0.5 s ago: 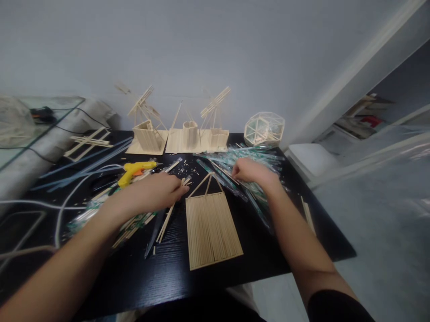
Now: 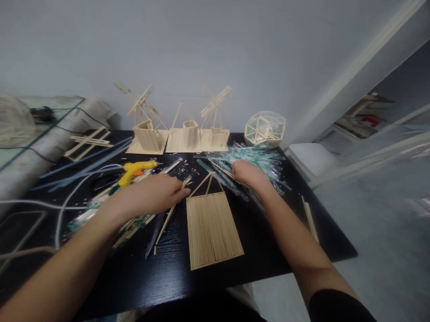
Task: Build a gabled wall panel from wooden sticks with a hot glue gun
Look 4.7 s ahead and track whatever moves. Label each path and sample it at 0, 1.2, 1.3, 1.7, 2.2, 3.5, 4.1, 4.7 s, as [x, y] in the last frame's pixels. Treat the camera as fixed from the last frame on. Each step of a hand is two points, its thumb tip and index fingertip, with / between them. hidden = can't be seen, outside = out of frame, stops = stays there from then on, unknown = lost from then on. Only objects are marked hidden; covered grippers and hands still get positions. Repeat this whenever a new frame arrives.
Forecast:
pair of wooden chopsticks: [171, 211] [170, 192] [170, 189] [164, 175] [167, 171] hidden [151, 164] [153, 161]
pair of wooden chopsticks: [235, 178] [253, 146] [256, 142] [282, 137] [221, 195] [194, 165] [182, 186] [215, 173]
clear plastic chopstick wrapper: hidden [246, 154] [249, 150] [269, 143] hidden hidden [238, 152] hidden
left hand: [191, 189]/[174, 205] [186, 162]/[176, 186] [185, 159]/[176, 183] [175, 142]/[171, 169] [191, 158]/[188, 179] unknown
right hand: [237, 177]/[233, 176] [250, 136]/[248, 139] [258, 129]/[251, 131] [302, 120]/[279, 110] [189, 213]/[227, 207] [202, 199]/[222, 198] [230, 153]/[230, 147] [216, 172]/[206, 178]

